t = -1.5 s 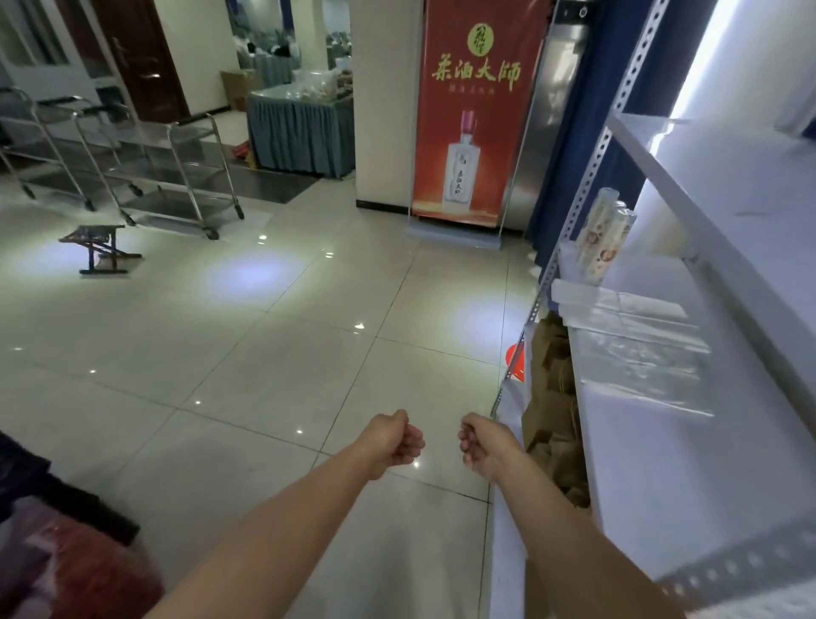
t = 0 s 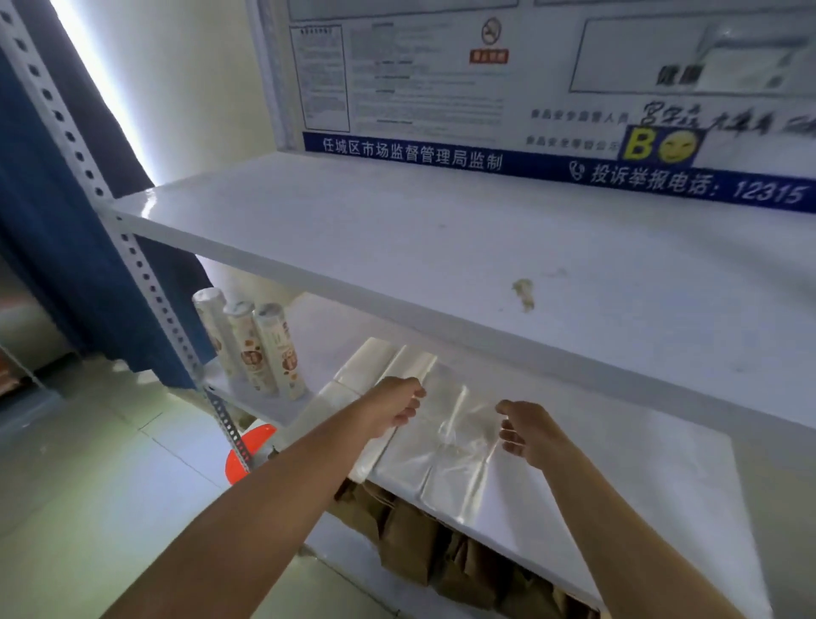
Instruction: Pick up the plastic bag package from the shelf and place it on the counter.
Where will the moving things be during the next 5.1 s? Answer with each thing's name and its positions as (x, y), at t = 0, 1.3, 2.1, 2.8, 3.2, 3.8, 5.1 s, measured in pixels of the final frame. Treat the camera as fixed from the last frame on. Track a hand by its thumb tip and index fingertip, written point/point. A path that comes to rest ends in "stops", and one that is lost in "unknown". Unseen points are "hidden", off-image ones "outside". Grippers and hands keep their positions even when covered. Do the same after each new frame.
short translucent plastic bag bundle: (462, 457) (419, 424) (481, 469) outside outside outside hidden
left hand: (420, 389)/(425, 399) (408, 394)/(413, 403) (470, 447)/(474, 453) outside outside outside unknown
right hand: (495, 410)/(497, 414) (438, 420)/(442, 425) (503, 473)/(504, 470) outside outside outside unknown

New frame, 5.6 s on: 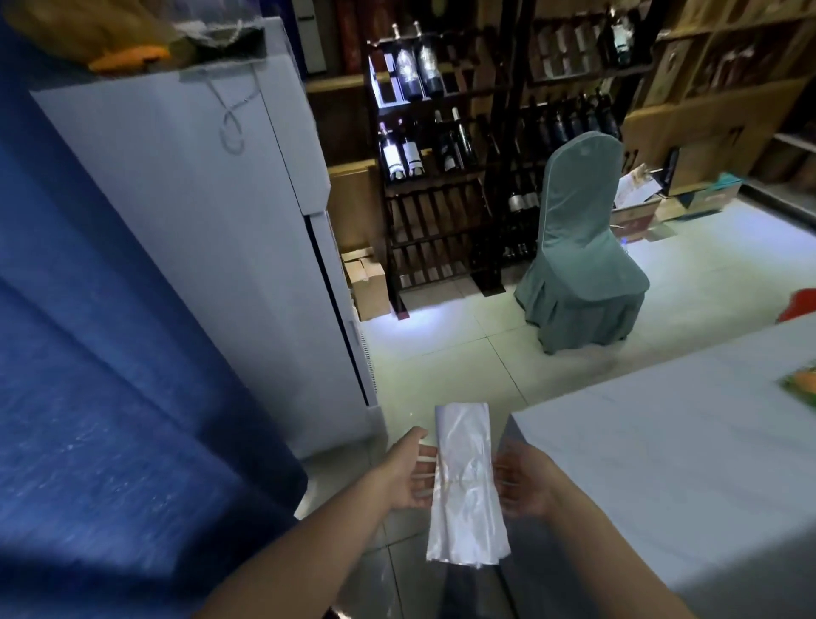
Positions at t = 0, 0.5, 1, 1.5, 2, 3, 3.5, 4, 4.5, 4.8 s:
short translucent plastic bag bundle: (465, 481) (466, 342) (510, 281) (604, 272) (713, 303) (807, 439) stops
left hand: (431, 435)/(446, 461) (446, 301)/(454, 322) (505, 240)/(506, 258) (615, 233)/(610, 250) (752, 269)/(734, 277) outside outside (721, 366)/(708, 366) (602, 394)/(591, 392) (510, 428)/(499, 430)
right hand: (498, 447)/(495, 469) (494, 313)/(482, 327) (541, 264)/(523, 272) (623, 261)/(616, 265) (723, 295)/(726, 300) (810, 432)/(811, 436) (786, 428)/(776, 432) (663, 372)/(659, 377) (540, 381)/(542, 382) (451, 400)/(454, 398)

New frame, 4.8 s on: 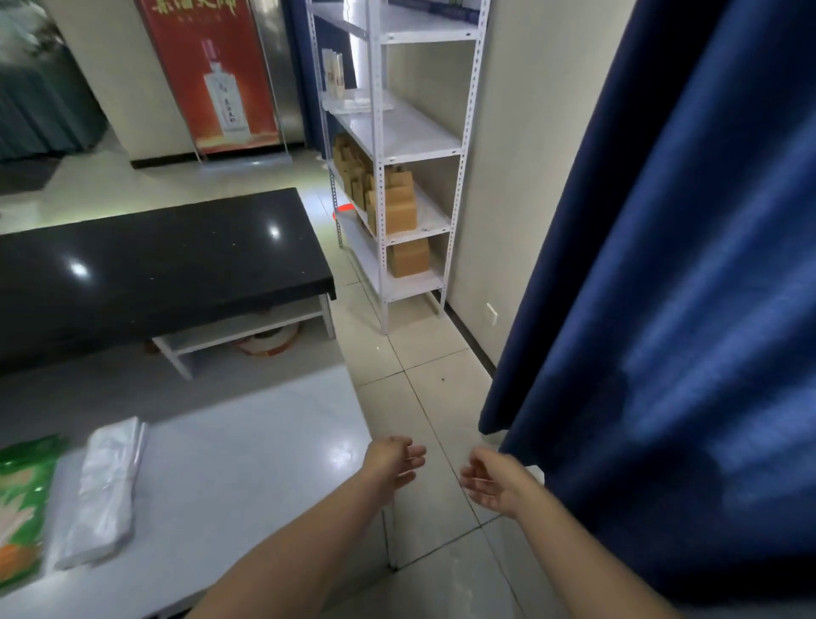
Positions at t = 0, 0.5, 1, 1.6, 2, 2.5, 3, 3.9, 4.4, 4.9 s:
left hand: (405, 444)/(416, 445) (466, 391)/(474, 396) (444, 321)/(451, 323) (403, 257)/(408, 257) (368, 232)/(375, 231) (328, 177)/(333, 173) (285, 150)/(290, 152) (303, 96)/(305, 99) (341, 93)/(348, 95) (347, 104)/(355, 106)
right hand: (469, 463)/(465, 466) (513, 397)/(513, 402) (481, 316)/(477, 323) (435, 244)/(432, 246) (395, 220)/(393, 222) (352, 180)/(348, 180) (308, 147)/(306, 146) (335, 102)/(332, 102) (362, 100)/(362, 101) (358, 106)/(364, 109)

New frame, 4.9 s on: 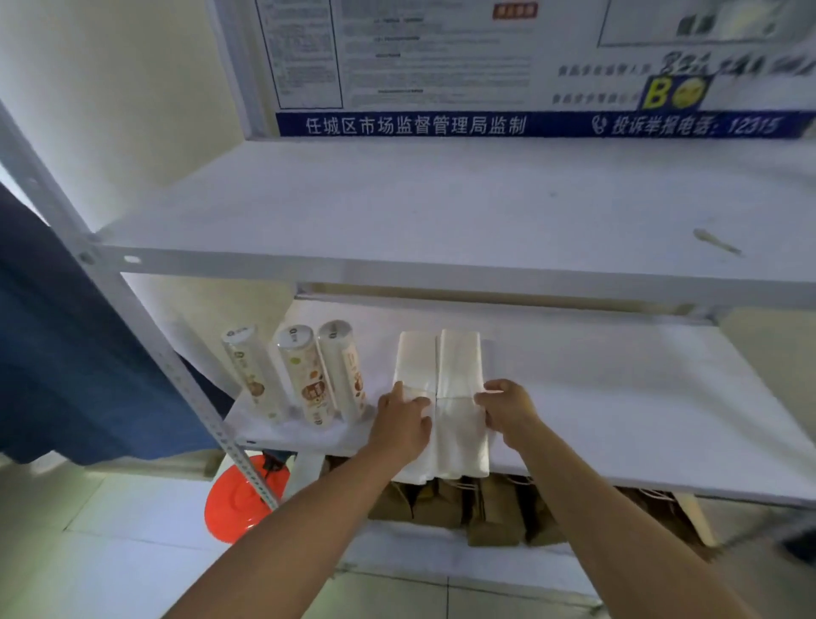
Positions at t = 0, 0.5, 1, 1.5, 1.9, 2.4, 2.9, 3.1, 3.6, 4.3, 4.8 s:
long white plastic bag bundle: (440, 401) (493, 413) (495, 411) (487, 414) (498, 433) (633, 535) outside outside outside outside outside
left hand: (427, 412)/(427, 395) (484, 431)/(477, 414) (455, 397)/(457, 389) (468, 396)/(465, 399) (479, 414)/(475, 413) (615, 504)/(616, 512) outside outside outside outside outside
right hand: (475, 398)/(483, 390) (529, 408)/(532, 407) (515, 400)/(514, 398) (513, 406)/(508, 415) (506, 414)/(513, 430) (655, 535)/(654, 537) outside outside outside outside outside

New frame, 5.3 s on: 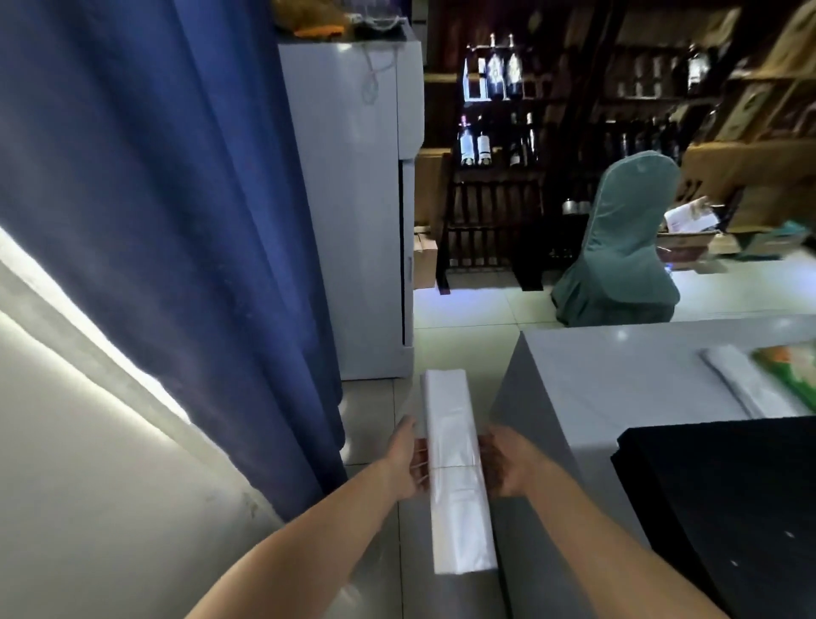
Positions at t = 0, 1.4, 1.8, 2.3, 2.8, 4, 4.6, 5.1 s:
long white plastic bag bundle: (456, 468) (509, 260) (550, 254) (605, 258) (650, 273) (687, 390) (690, 389) (698, 396)
left hand: (416, 419)/(447, 454) (502, 222)/(506, 236) (557, 214)/(556, 231) (624, 221)/(615, 238) (690, 246)/(669, 244) (744, 388)/(716, 383) (748, 385)/(739, 379) (743, 374)/(736, 373)
right hand: (469, 430)/(468, 454) (532, 237)/(520, 245) (577, 237)/(566, 240) (637, 243)/(622, 245) (674, 262)/(667, 261) (695, 378)/(696, 372) (695, 389)/(689, 390) (688, 383)/(682, 386)

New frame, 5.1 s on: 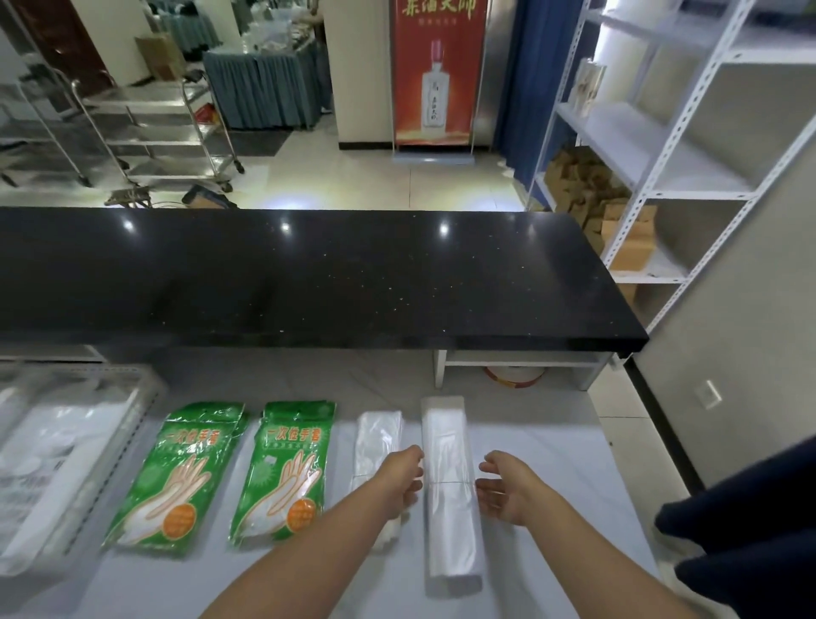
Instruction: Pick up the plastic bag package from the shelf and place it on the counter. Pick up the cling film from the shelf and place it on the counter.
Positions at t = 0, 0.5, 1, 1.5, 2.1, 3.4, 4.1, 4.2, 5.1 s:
left hand: (420, 460)/(424, 464) (474, 456)/(479, 460) (690, 484)/(694, 489) (740, 455)/(743, 462) (705, 383)/(711, 386) (600, 202)/(604, 204) (538, 154)/(539, 157) (534, 150)/(536, 153) (549, 98)/(551, 101)
right hand: (483, 463)/(476, 474) (535, 462)/(521, 470) (741, 497)/(726, 505) (813, 476)/(790, 482) (761, 394)/(744, 402) (622, 208)/(619, 210) (556, 155)/(551, 157) (552, 151)/(547, 154) (579, 95)/(578, 102)

